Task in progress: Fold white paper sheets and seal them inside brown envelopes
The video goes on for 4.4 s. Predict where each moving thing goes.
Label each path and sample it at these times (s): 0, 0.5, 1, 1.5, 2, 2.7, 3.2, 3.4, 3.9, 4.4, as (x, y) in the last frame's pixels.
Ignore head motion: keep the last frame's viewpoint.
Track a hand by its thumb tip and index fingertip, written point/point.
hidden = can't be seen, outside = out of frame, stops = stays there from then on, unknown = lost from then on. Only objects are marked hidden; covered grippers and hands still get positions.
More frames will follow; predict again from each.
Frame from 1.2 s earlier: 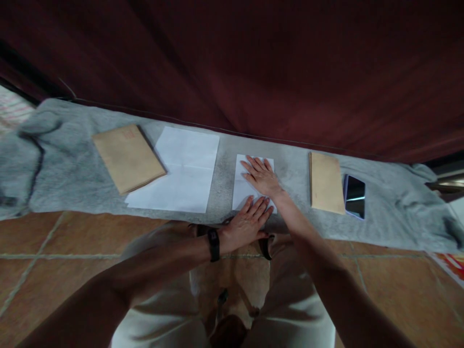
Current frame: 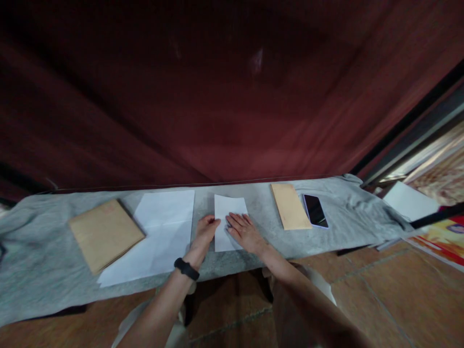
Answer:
folded white paper sheet: (233, 222) (230, 213) (230, 224) stops
left hand: (222, 219)/(220, 220) (233, 223)/(238, 223) (232, 242)/(238, 239) (233, 226)/(235, 217) (238, 221)/(231, 208) (231, 224)/(229, 211) (231, 224)/(227, 212) (231, 224)/(228, 212) (230, 225)/(227, 213) (228, 225)/(223, 212)
right hand: (230, 230)/(226, 218) (270, 199)/(267, 192) (239, 219)/(233, 213) (233, 229)/(229, 217) (234, 228)/(230, 215) (238, 225)/(237, 213) (248, 217)/(250, 207) (235, 219)/(234, 209) (232, 222)/(229, 213) (238, 222)/(237, 211)

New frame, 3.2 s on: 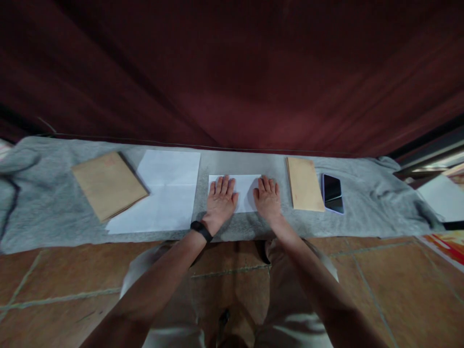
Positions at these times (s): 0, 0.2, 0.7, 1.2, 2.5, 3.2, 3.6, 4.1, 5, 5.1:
left hand: (236, 194)/(233, 181) (236, 194)/(234, 181) (235, 195)/(233, 182) (233, 195)/(228, 181) (237, 194)/(235, 180) (233, 193)/(232, 179) (226, 192)/(219, 178) (220, 192)/(213, 179) (240, 202)/(239, 186) (242, 202)/(243, 187)
right hand: (256, 190)/(258, 179) (241, 190)/(241, 179) (237, 192)/(236, 182) (243, 193)/(244, 181) (253, 191)/(256, 179) (241, 195)/(241, 183) (251, 193)/(252, 181) (261, 194)/(265, 182) (261, 190)/(261, 185) (253, 191)/(250, 183)

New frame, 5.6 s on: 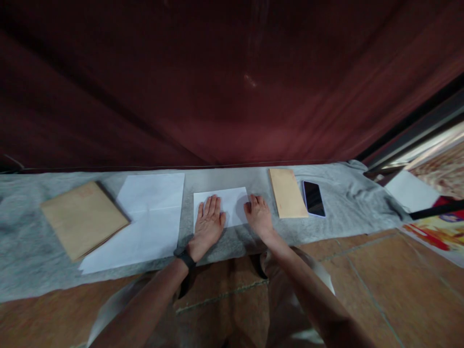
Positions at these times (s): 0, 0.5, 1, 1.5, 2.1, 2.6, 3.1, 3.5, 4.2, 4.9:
folded white paper sheet: (221, 208) (223, 205) (228, 184) (220, 217) (220, 221) (221, 216) (220, 211) stops
left hand: (222, 214)/(220, 199) (221, 209)/(215, 195) (181, 187)/(177, 173) (222, 218)/(228, 211) (213, 235)/(219, 219) (212, 234)/(215, 230) (206, 216)/(204, 222) (204, 219)/(202, 224) (204, 217)/(201, 210) (203, 212)/(204, 206)
right hand: (247, 205)/(249, 198) (245, 203)/(247, 208) (244, 205)/(238, 203) (226, 241)/(221, 238) (245, 233)/(233, 233) (242, 222)/(241, 228) (239, 209)/(240, 215) (239, 210)/(240, 215) (239, 209)/(241, 212) (237, 205)/(243, 206)

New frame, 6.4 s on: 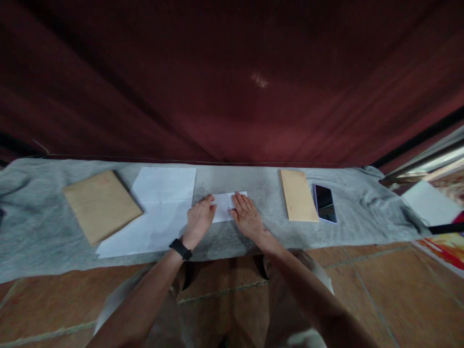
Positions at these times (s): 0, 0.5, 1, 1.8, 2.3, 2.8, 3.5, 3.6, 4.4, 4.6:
folded white paper sheet: (229, 207) (229, 206) (229, 206) (231, 206) (233, 213) (237, 208) (235, 194) (235, 193) (234, 197) (234, 198)
left hand: (213, 206)/(213, 201) (237, 214)/(233, 198) (227, 213)/(224, 198) (224, 213)/(222, 200) (220, 213)/(216, 199) (236, 221)/(237, 205) (223, 199)/(223, 188) (229, 201)/(231, 189) (242, 203)/(240, 192) (241, 204)/(240, 191)
right hand: (231, 211)/(234, 198) (234, 212)/(233, 198) (243, 208)/(245, 195) (249, 205)/(249, 206) (252, 213)/(250, 215) (255, 209)/(254, 209) (253, 193)/(252, 192) (254, 194)/(253, 193) (254, 197)/(253, 196) (254, 193)/(253, 192)

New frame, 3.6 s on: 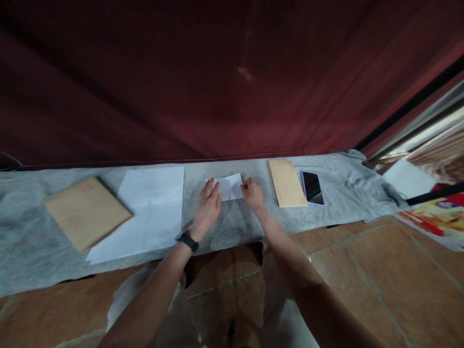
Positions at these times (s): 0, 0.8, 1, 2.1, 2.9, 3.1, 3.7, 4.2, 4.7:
left hand: (219, 195)/(220, 183) (233, 196)/(230, 186) (231, 197)/(230, 185) (222, 197)/(219, 185) (234, 206)/(230, 191) (234, 207)/(232, 192) (234, 206)/(233, 193) (225, 203)/(226, 190) (214, 196)/(211, 184)
right hand: (244, 187)/(244, 186) (244, 189)/(244, 189) (243, 186)/(243, 185) (231, 195)/(234, 184) (234, 196)/(236, 184) (237, 196)/(237, 184) (235, 193)/(231, 182) (232, 199)/(231, 187) (238, 196)/(241, 183)

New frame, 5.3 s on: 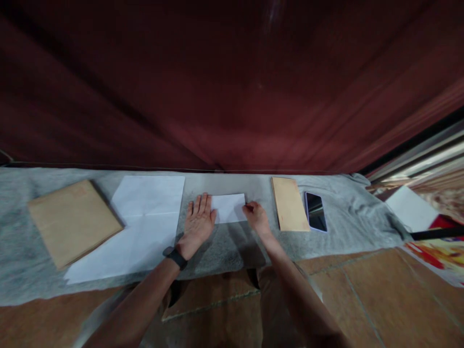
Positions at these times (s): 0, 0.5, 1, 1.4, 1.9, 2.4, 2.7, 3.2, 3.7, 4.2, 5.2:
folded white paper sheet: (226, 209) (242, 187) (221, 214) (224, 211) stops
left hand: (214, 212)/(211, 197) (224, 206)/(227, 195) (218, 213)/(217, 208) (213, 209)/(209, 197) (222, 219)/(222, 206) (228, 234)/(228, 216) (219, 231)/(216, 212) (216, 226)/(213, 208) (214, 227)/(219, 215) (220, 225)/(225, 211) (221, 219)/(217, 204)
right hand: (245, 208)/(244, 209) (250, 201)/(246, 199) (241, 206)/(243, 195) (244, 209)/(243, 199) (245, 209)/(243, 200) (221, 219)/(219, 208) (225, 225)/(227, 209) (229, 224)/(234, 208) (232, 217)/(234, 207) (228, 220)/(227, 206) (240, 219)/(243, 205)

